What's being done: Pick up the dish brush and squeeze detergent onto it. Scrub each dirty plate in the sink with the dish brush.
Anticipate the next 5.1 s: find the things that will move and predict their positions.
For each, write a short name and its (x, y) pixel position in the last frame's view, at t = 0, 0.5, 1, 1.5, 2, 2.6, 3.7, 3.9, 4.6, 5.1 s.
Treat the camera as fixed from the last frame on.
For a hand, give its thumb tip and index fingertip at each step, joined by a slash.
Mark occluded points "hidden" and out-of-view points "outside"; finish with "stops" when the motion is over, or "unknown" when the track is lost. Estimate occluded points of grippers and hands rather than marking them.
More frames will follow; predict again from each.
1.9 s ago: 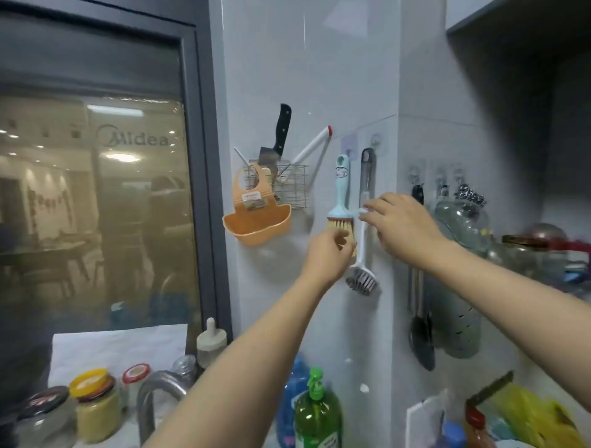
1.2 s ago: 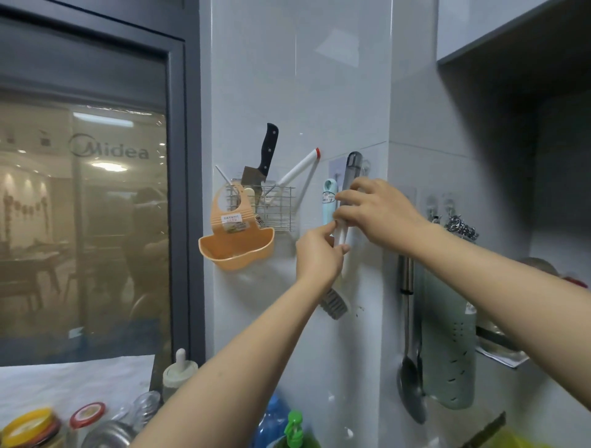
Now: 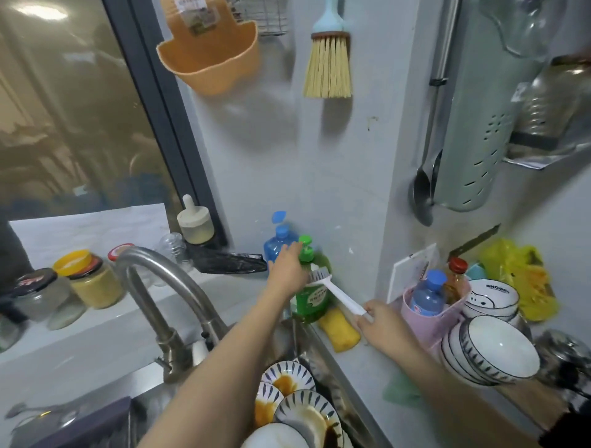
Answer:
white long-handled dish brush: (343, 296) (329, 279) (326, 278) (325, 281) (333, 306) (302, 416) (282, 435) (255, 427) outside (212, 446)
white ribbed plate with thin dark rim: (275, 438) (275, 438) (275, 438) (275, 438) (275, 438) outside outside outside outside outside
left hand: (296, 269)/(303, 243) (284, 254)/(303, 229) (280, 255)/(303, 230) (278, 261)/(302, 235) (294, 275)/(293, 258) outside (209, 440)/(203, 443) (194, 429)/(184, 428) outside outside
right hand: (355, 314)/(359, 316) (345, 294)/(340, 288) (344, 293)/(337, 285) (342, 298)/(336, 287) (351, 328)/(344, 317) (324, 430)/(319, 421) (305, 442)/(306, 422) (282, 440)/(285, 432) (265, 447)/(253, 436) (245, 445)/(227, 428)

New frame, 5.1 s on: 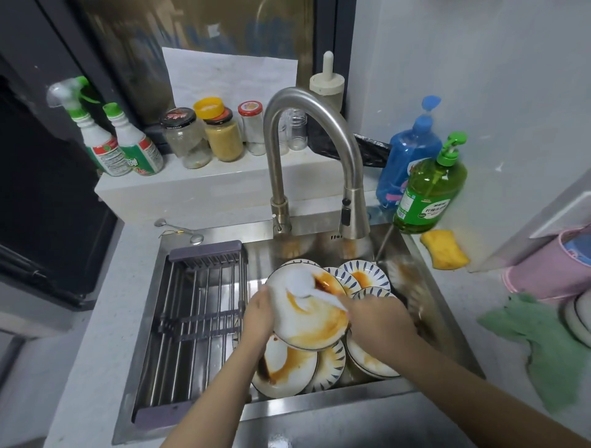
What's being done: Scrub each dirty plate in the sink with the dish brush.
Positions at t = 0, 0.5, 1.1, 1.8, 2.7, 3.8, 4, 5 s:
white long-handled dish brush: (325, 297) (331, 315) (320, 308) (329, 296) (343, 274) (320, 321) (334, 309) (343, 314)
white ribbed plate with thin dark rim: (307, 306) (294, 300) (306, 298) (314, 301) (316, 297) (314, 290) (311, 296) (304, 294)
left hand: (262, 286)/(276, 293) (253, 285)/(264, 288) (260, 276)/(273, 282) (266, 277)/(277, 278) (267, 270)/(287, 279) (268, 272)/(292, 285) (268, 274)/(291, 279) (258, 264)/(279, 275)
right hand: (355, 307)/(337, 289) (361, 311)/(345, 303) (358, 309)/(337, 297) (367, 301)/(344, 282) (385, 293)/(357, 259) (348, 323)/(323, 312) (366, 315)/(346, 310) (371, 305)/(347, 297)

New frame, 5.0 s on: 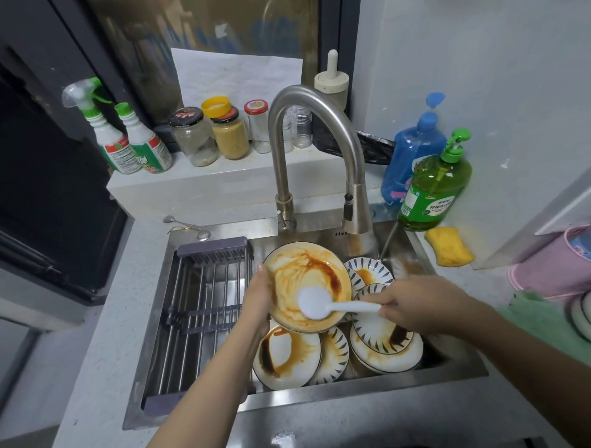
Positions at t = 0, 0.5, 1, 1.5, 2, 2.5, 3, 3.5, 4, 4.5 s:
white long-handled dish brush: (344, 307) (351, 277) (336, 297) (343, 319) (345, 280) (322, 292) (360, 287) (347, 287) (349, 278) (367, 290)
white ribbed plate with thin dark rim: (307, 287) (312, 297) (313, 295) (312, 297) (327, 304) (324, 304) (312, 296) (319, 298) (317, 299) (316, 307)
left hand: (263, 259)/(284, 269) (266, 265)/(290, 275) (269, 263)/(292, 271) (267, 267)/(290, 276) (277, 276)/(305, 285) (272, 268)/(296, 276) (265, 268)/(286, 275) (271, 272)/(296, 279) (271, 271)/(299, 282) (319, 343)/(314, 309)
right hand: (372, 297)/(350, 291) (376, 278)/(355, 269) (365, 296)/(345, 281) (375, 308)/(351, 292) (376, 288)/(354, 265) (354, 295)/(336, 277) (381, 292)/(365, 284) (370, 291)/(353, 285) (372, 293)/(367, 288) (345, 293)/(350, 297)

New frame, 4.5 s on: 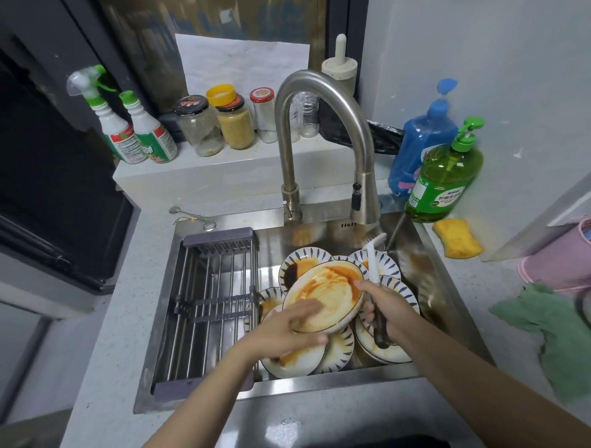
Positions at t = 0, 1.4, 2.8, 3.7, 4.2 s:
white long-handled dish brush: (375, 282) (352, 272) (337, 283) (356, 282) (353, 261)
white ribbed plate with thin dark rim: (323, 298) (309, 295) (300, 267) (294, 274) (298, 286)
left hand: (326, 334)/(320, 300) (311, 299)/(307, 278) (291, 260)/(294, 256) (279, 267)/(289, 263) (297, 294)/(297, 280)
right hand: (352, 284)/(357, 288) (376, 281)/(362, 256) (364, 292)/(348, 273) (379, 287)/(360, 269) (375, 276)/(359, 255)

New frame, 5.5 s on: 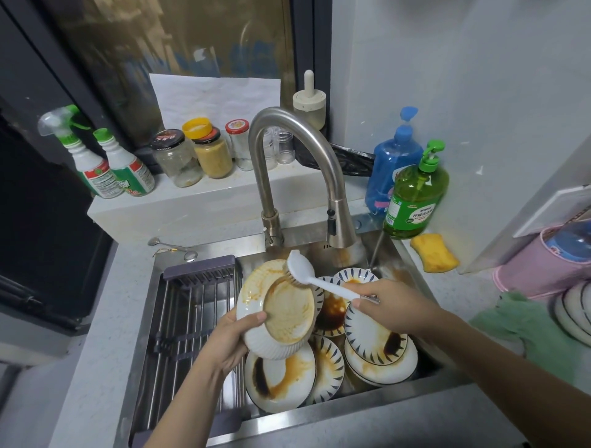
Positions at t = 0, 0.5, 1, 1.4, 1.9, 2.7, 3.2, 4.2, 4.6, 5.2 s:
white long-handled dish brush: (332, 287) (347, 293) (351, 289) (359, 297) (353, 306) (336, 313) (341, 311) (335, 301) (318, 289) (316, 289)
white ribbed plate with thin dark rim: (277, 309) (270, 298) (278, 308) (276, 303) (267, 298) (266, 284) (263, 284) (274, 297) (284, 322) (271, 322)
left hand: (267, 318)/(271, 302) (251, 301)/(261, 290) (249, 299)/(261, 294) (249, 296)/(261, 291) (239, 295)/(250, 289) (252, 283)/(253, 277) (243, 284)/(248, 283) (264, 294)/(268, 288) (276, 331)/(279, 315) (265, 323)/(272, 317)
right hand: (356, 297)/(339, 282) (372, 301)/(357, 291) (374, 301)/(360, 288) (380, 306)/(362, 291) (380, 315)/(361, 297) (363, 321)/(348, 294) (363, 325)/(350, 298) (352, 320)/(347, 303) (305, 314)/(322, 314) (330, 303)/(326, 291)

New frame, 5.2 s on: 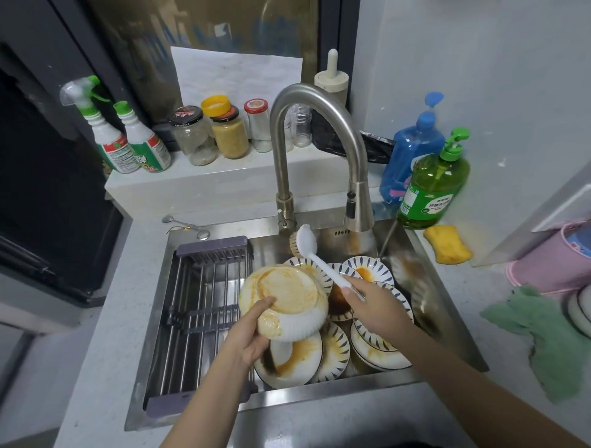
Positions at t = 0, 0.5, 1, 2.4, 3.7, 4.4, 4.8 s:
white long-handled dish brush: (330, 271) (329, 294) (326, 294) (335, 293) (363, 292) (449, 292) (518, 310)
white ribbed plate with thin dark rim: (284, 301) (267, 278) (264, 275) (268, 275) (289, 278) (366, 280) (440, 300)
left hand: (278, 301)/(284, 297) (269, 277)/(271, 274) (270, 273)/(270, 271) (272, 268)/(271, 270) (283, 276)/(286, 275) (367, 308)/(357, 306) (418, 318)/(451, 309)
right hand: (343, 286)/(338, 274) (353, 302)/(342, 286) (347, 304)/(338, 290) (356, 305)/(349, 282) (384, 300)/(374, 291) (468, 313)/(455, 309) (536, 336)/(525, 322)

